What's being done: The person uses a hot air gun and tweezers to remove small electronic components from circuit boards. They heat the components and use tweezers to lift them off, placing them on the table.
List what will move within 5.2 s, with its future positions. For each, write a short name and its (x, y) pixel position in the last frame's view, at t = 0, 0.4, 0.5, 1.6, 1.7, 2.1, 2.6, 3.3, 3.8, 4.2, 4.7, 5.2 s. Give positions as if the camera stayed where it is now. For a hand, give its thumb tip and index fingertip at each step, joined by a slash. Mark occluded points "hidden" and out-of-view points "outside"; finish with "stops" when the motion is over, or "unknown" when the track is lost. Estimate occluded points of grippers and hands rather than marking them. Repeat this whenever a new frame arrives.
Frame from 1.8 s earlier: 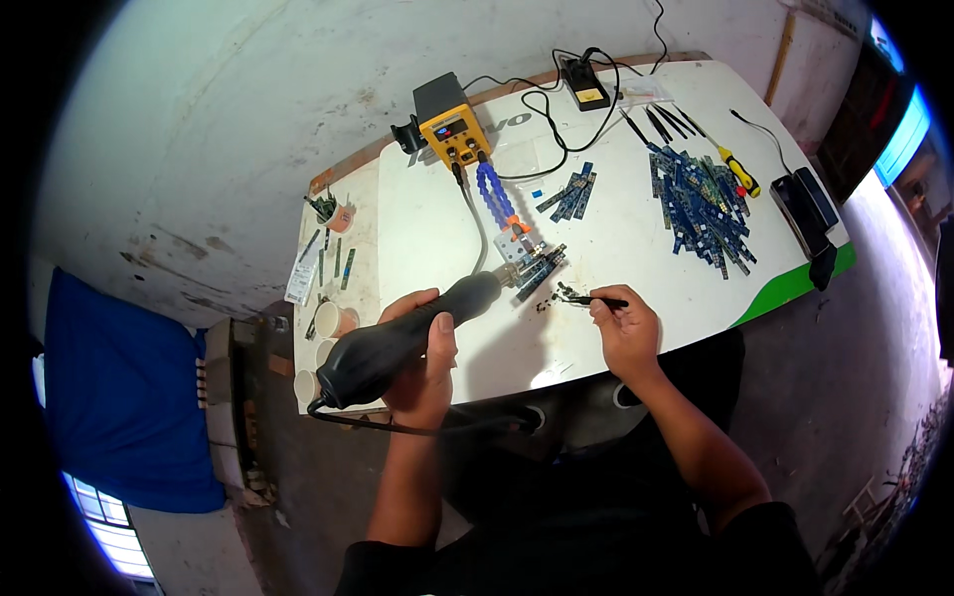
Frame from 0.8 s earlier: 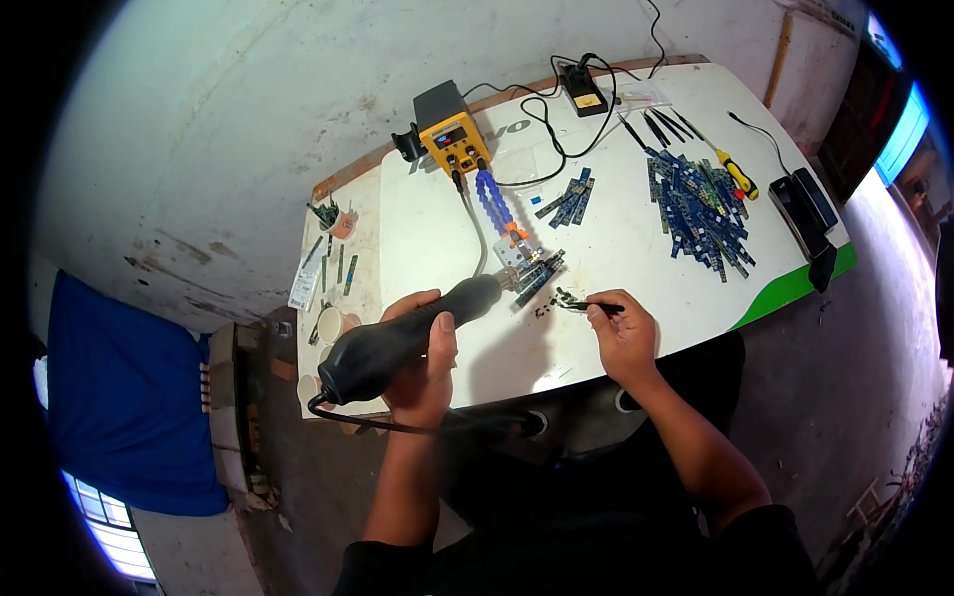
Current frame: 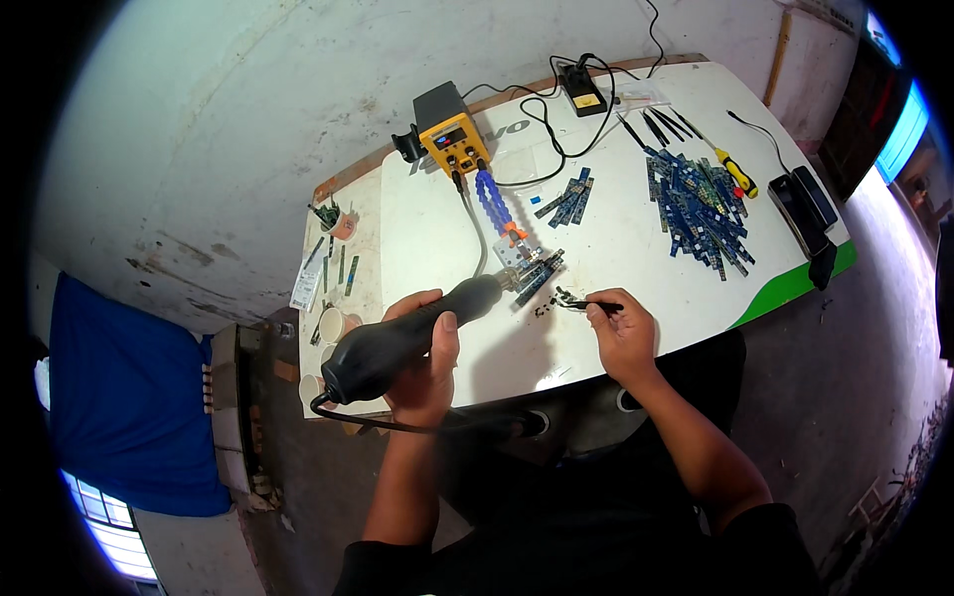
black hot air gun: (411, 334) (405, 331) (408, 334) (416, 336) (413, 332) (417, 333) (417, 333) (411, 329) (409, 324) stops
black curved tweezers: (593, 305) (593, 306) (593, 305) (594, 306) (594, 306) (593, 306) (593, 306) (570, 289) (551, 277) stops
left hand: (444, 312)/(430, 292) (436, 310)/(426, 291) (440, 312)/(428, 291) (446, 316)/(431, 295) (445, 312)/(430, 290) (447, 314)/(431, 292) (448, 314)/(434, 294) (453, 313)/(433, 293) (452, 307)/(433, 289) stops

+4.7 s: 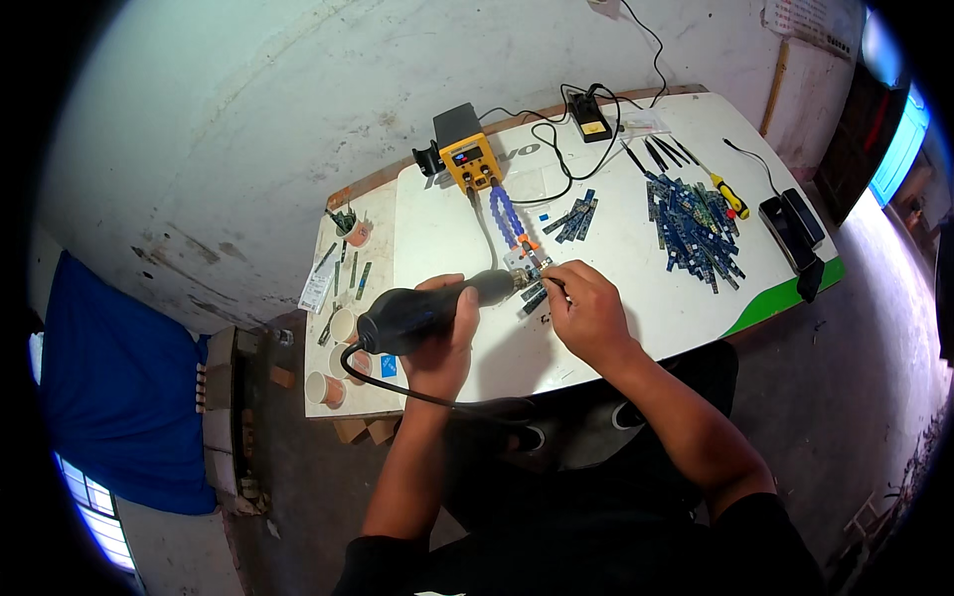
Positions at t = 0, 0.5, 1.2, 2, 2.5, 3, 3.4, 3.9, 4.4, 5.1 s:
black hot air gun: (432, 310) (429, 313) (425, 310) (433, 317) (448, 293) stops
black curved tweezers: (555, 282) (555, 280) (557, 281) (595, 323) stops
left hand: (473, 295)/(458, 283) (470, 299)/(456, 287) (468, 294)/(452, 283) (475, 303)/(458, 287) (487, 277)/(475, 264) (493, 282)/(475, 270) (496, 275)/(476, 262) stops
right hand: (550, 284)/(550, 277) (551, 284)/(550, 277) (554, 283)/(552, 276) (594, 324)/(593, 318) stops

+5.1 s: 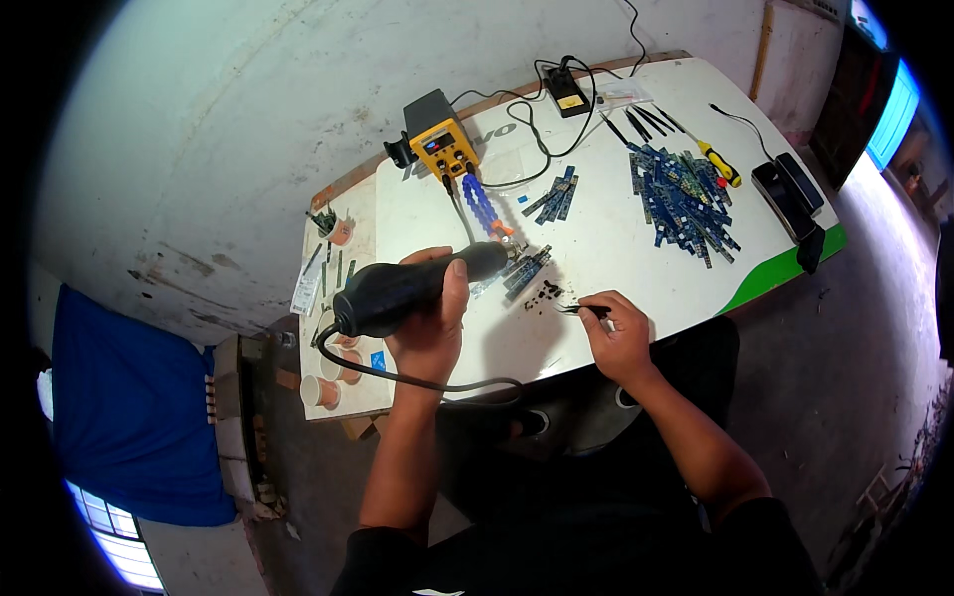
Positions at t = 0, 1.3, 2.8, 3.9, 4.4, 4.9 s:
black curved tweezers: (587, 308) (587, 309) (559, 260) (546, 255) stops
right hand: (586, 312)/(585, 304) (585, 312)/(584, 305) (556, 264)/(554, 253) (544, 257)/(543, 250) stops

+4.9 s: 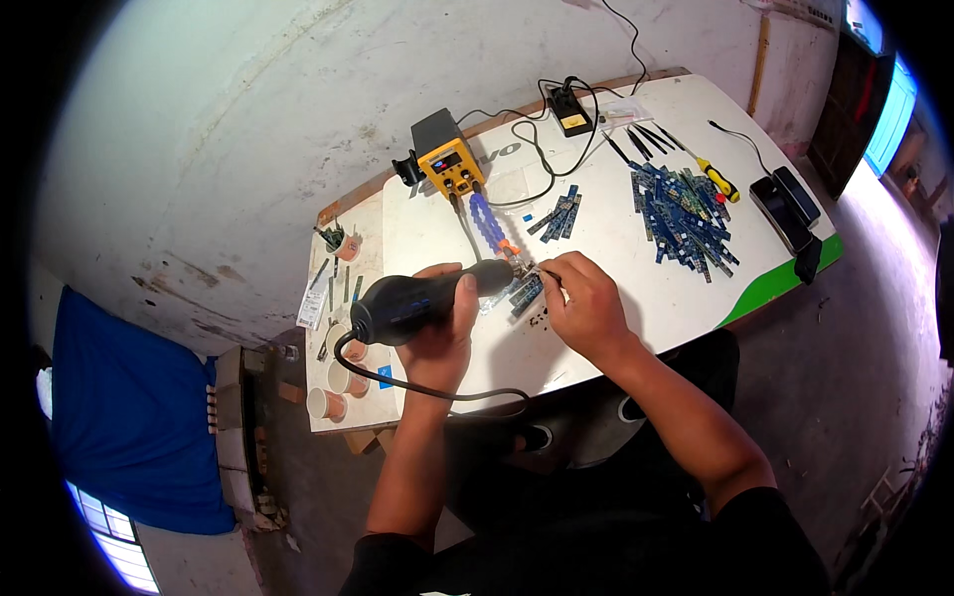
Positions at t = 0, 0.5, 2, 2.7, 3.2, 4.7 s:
black hot air gun: (431, 298) (430, 297) (427, 299) (423, 362) (407, 372) (409, 173)
black curved tweezers: (549, 273) (549, 273) (557, 266) (579, 324) (604, 323) (622, 311)
left hand: (465, 281)/(453, 269) (466, 280)/(454, 269) (461, 281)/(450, 269) (459, 342)/(446, 327) (421, 355)/(424, 339) (400, 184)/(409, 154)
right hand: (550, 277)/(546, 268) (550, 276)/(547, 269) (556, 269)/(554, 263) (577, 325)/(575, 321) (606, 323)/(605, 317) (624, 316)/(623, 308)

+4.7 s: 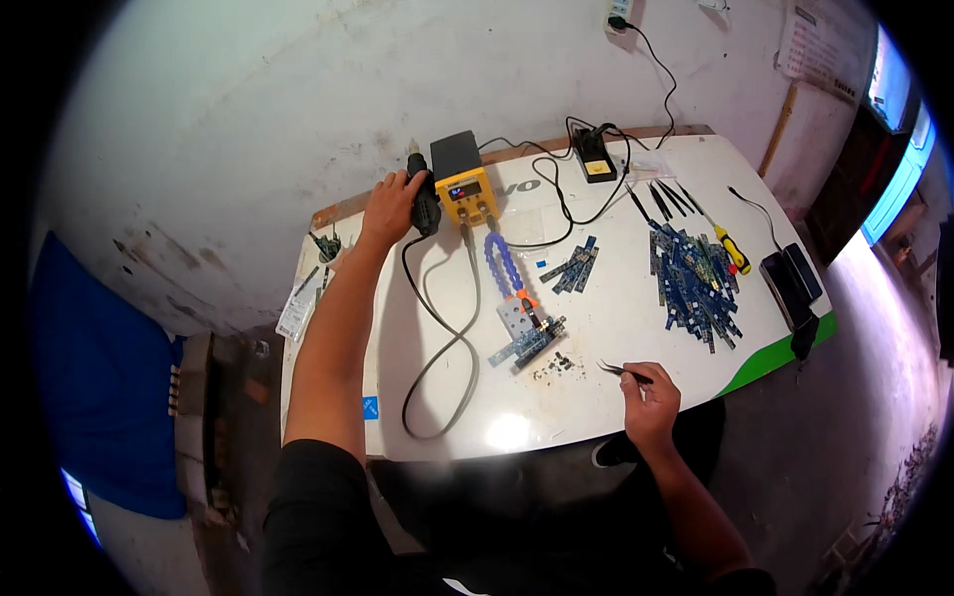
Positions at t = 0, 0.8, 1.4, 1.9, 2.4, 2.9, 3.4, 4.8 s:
black curved tweezers: (626, 372) (577, 338) (575, 334) (600, 348) (593, 336) (624, 259) (619, 253) (605, 320)
narrow blue circuit board: (532, 337) (532, 337) (537, 337) (558, 350) (538, 341) stops
narrow blue circuit board: (572, 265) (572, 265) (572, 265) (572, 265) (572, 265) (572, 265) (578, 265) (548, 328)
left hand: (409, 202)/(424, 173) (514, 282)/(509, 302) (525, 291)/(526, 302) (526, 291)/(527, 304) (489, 374)/(485, 373) (436, 400)/(435, 398) (436, 401)/(435, 401) (524, 288)/(531, 301)
right hand: (627, 378)/(627, 370) (572, 336)/(566, 335) (567, 333)/(564, 329) (596, 345)/(593, 345) (591, 333)/(589, 335) (621, 257)/(620, 256) (615, 251)/(613, 252) (606, 317)/(603, 316)

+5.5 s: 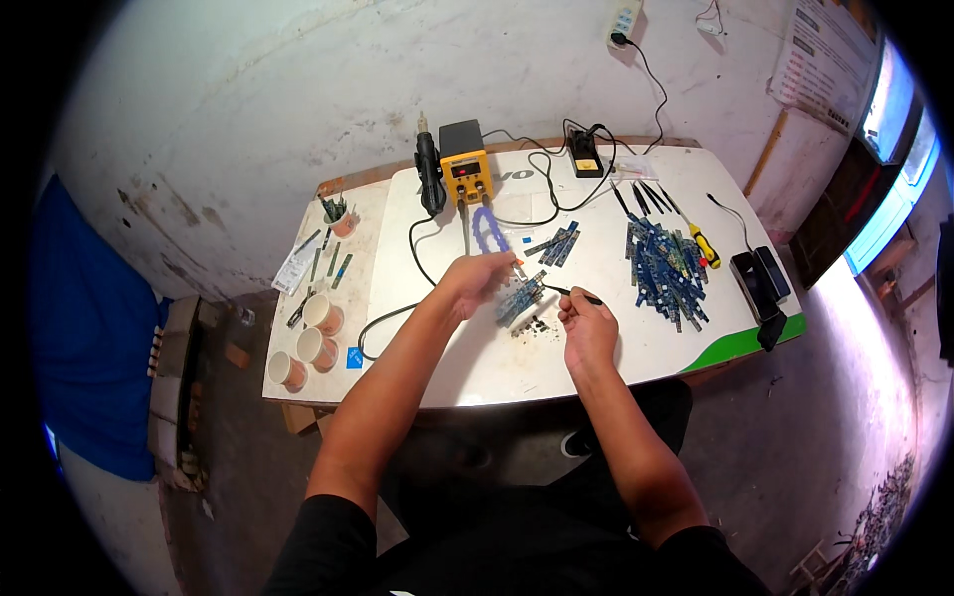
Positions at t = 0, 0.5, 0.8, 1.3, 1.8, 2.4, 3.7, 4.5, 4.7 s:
black curved tweezers: (574, 294) (572, 293) (573, 292) (571, 290) (569, 291) (600, 307) (605, 329) stops
left hand: (512, 253)/(512, 267) (512, 253)/(518, 264) (512, 254)/(518, 265) (513, 251)/(519, 263) (513, 252)/(517, 267) (463, 300)/(463, 308) (482, 270)/(495, 261) (447, 187)/(433, 204) (432, 177)/(428, 193)
right hand: (575, 290)/(572, 291) (573, 289)/(572, 290) (574, 290)/(572, 288) (571, 285)/(568, 285) (571, 287)/(567, 289) (606, 306)/(604, 303) (607, 327)/(607, 322) (606, 333)/(607, 328) (602, 333)/(603, 327)

